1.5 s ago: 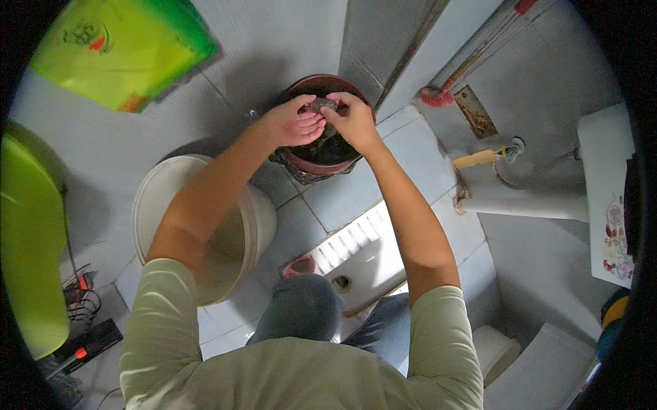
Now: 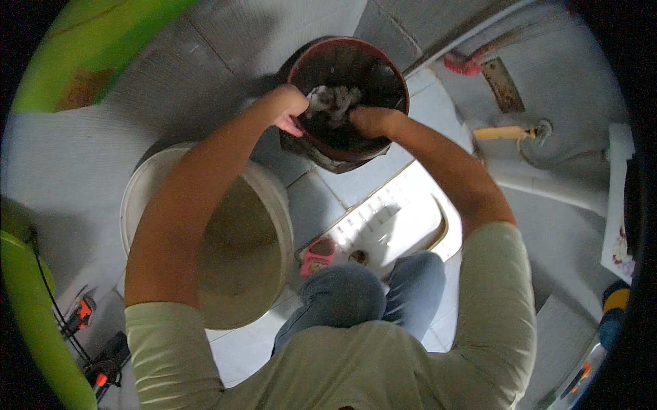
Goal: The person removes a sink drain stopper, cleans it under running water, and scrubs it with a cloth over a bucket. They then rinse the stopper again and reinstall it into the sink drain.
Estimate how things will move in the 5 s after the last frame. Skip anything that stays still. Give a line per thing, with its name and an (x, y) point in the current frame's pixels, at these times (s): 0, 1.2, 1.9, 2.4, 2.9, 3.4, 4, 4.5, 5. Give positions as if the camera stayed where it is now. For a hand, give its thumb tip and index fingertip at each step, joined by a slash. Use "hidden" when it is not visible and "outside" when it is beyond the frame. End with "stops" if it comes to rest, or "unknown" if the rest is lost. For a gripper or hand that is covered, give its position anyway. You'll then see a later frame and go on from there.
cylindrical metal mesh drain strainer: hidden (345, 118) (342, 115) (340, 112) (365, 108) (409, 102) (476, 181) (469, 162) (446, 153)
left hand: (301, 109)/(302, 113) (295, 82)/(294, 69) (297, 102)/(284, 88) (304, 94)/(300, 85) (308, 147)/(312, 146) (343, 129)/(346, 115) (457, 198)/(513, 174) (446, 172)/(488, 145) (448, 175)/(471, 135)
right hand: (357, 108)/(352, 107) (352, 130)/(343, 121) (355, 118)/(348, 112) (355, 119)/(345, 106) (363, 111)/(363, 97) (430, 109)/(405, 92) (480, 152)/(445, 137) (495, 187)/(494, 169) (450, 185)/(444, 172)

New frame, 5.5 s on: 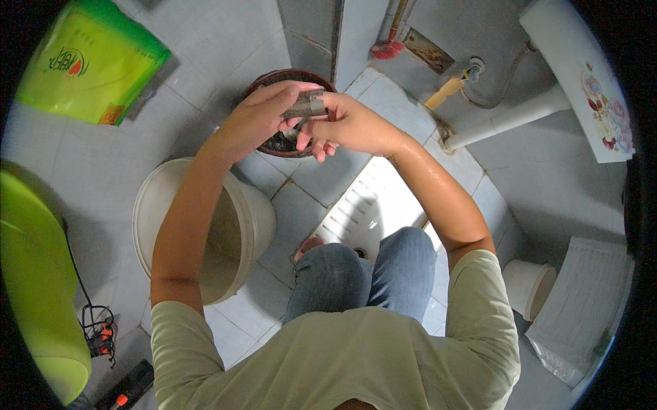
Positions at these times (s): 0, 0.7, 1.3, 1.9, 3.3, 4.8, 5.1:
cylindrical metal mesh drain strainer: (305, 104) (288, 100) (278, 91) (276, 83) (266, 80) (259, 78) (271, 78)
left hand: (293, 89)/(313, 90) (270, 83)/(291, 82) (263, 75)/(281, 78) (270, 65)/(284, 70) (255, 66)/(268, 65) (246, 64)/(255, 65) (261, 63)/(272, 66)
right hand: (308, 130)/(293, 124) (297, 127)/(295, 119) (300, 114)/(290, 95) (291, 107)/(288, 93) (297, 99)/(283, 80) (307, 122)/(294, 110) (291, 101)/(279, 86)

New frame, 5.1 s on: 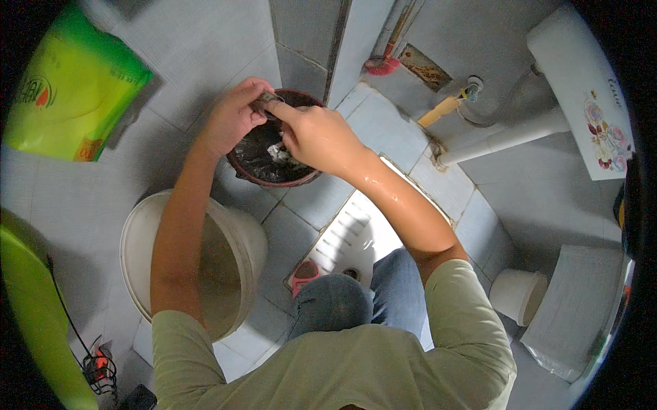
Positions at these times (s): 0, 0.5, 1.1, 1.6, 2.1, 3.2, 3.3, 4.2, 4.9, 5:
cylindrical metal mesh drain strainer: (267, 102) (274, 107) (263, 101) (279, 114) (257, 118) (233, 109) (240, 103) (255, 111) (263, 130) (255, 131)
left hand: (256, 84)/(268, 88) (269, 83)/(282, 84) (281, 106)/(261, 87) (283, 125)/(275, 92) (265, 129)/(251, 99) (217, 107)/(234, 105) (218, 96)/(237, 95) (235, 101)/(255, 98) (253, 115)/(274, 112) (245, 119)/(263, 115)
right hand: (289, 129)/(276, 112) (292, 129)/(286, 113) (303, 153)/(294, 136) (305, 109)/(302, 101) (322, 98)/(318, 88) (300, 121)/(290, 117) (302, 149)/(292, 127) (300, 93)/(295, 99) (338, 33)/(325, 35) (363, 25)/(346, 27)

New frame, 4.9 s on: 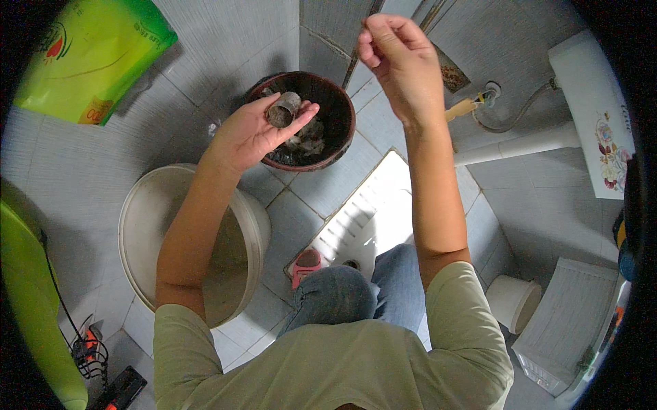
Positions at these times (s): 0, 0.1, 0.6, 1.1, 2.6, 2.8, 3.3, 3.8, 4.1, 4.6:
cylindrical metal mesh drain strainer: (283, 110) (273, 110) (253, 82) (276, 76) (292, 85) (294, 85) (266, 75) (280, 84) (296, 87) (288, 90)
left hand: (275, 93)/(296, 92) (264, 96)/(283, 94) (227, 80)/(251, 68) (256, 67)/(277, 64) (274, 70)/(296, 62) (274, 70)/(293, 63) (246, 67)/(265, 65) (261, 64)/(283, 77) (282, 65)/(297, 77) (280, 70)/(293, 81)
right hand: (380, 19)/(366, 20) (408, 15)/(390, 15) (312, 115)/(305, 98) (289, 105)/(283, 84) (297, 112)/(300, 106) (299, 109)/(300, 102) (313, 113)/(320, 101) (331, 104)/(317, 80) (324, 106)/(311, 94) (315, 108)/(305, 98)

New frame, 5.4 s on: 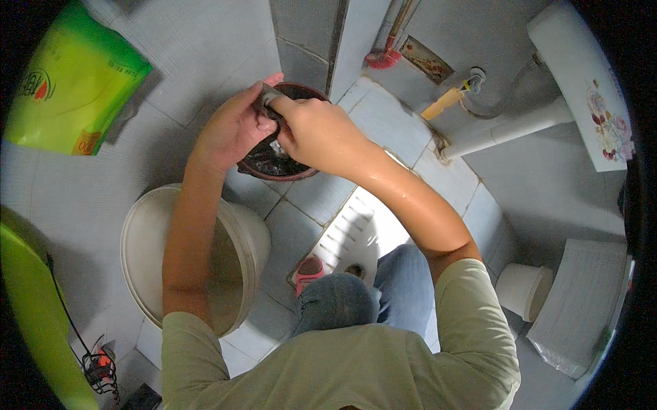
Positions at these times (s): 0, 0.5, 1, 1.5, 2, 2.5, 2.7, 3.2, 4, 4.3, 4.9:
cylindrical metal mesh drain strainer: (269, 100) (249, 98) (270, 100) (261, 98) (264, 104) (261, 96) (260, 94) (268, 86) (283, 87) (279, 89) (285, 91)
left hand: (257, 82)/(280, 80) (229, 90)/(235, 93) (245, 91)/(268, 85) (243, 85)/(246, 91) (253, 86)/(255, 92) (249, 81)/(249, 87) (244, 79)/(250, 86) (260, 81)/(284, 77) (258, 82)/(283, 65) (256, 84)/(277, 68) (279, 94)/(275, 63)
right hand: (288, 127)/(279, 109) (296, 129)/(296, 114) (298, 130)/(280, 101) (308, 134)/(298, 114) (286, 132)/(275, 111) (303, 137)/(295, 119) (307, 146)/(302, 133) (299, 134)/(296, 112) (294, 138)/(293, 102) (286, 127)/(292, 102) (283, 120)/(279, 121)

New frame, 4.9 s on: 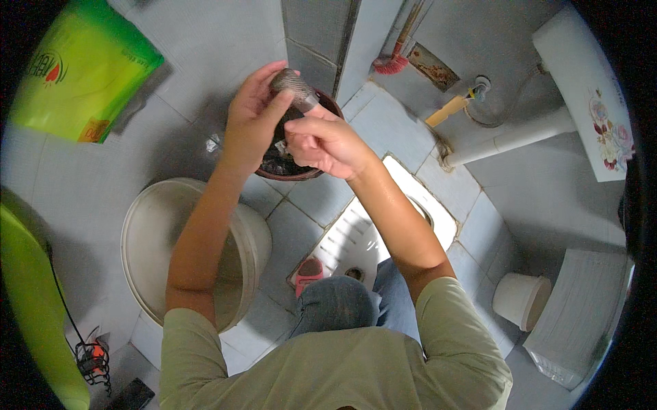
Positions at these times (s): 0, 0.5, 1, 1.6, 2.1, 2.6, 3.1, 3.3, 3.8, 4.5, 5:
cylindrical metal mesh drain strainer: (294, 90) (270, 84) (255, 94) (607, 255) hidden hidden hidden (592, 352) (595, 330) stops
left hand: (287, 92)/(285, 62) (268, 87)/(251, 66) (251, 88)/(237, 82) (621, 220)/(601, 231) unknown
right hand: (290, 119)/(286, 119) (317, 107)/(320, 116) (311, 140)/(308, 115) unknown

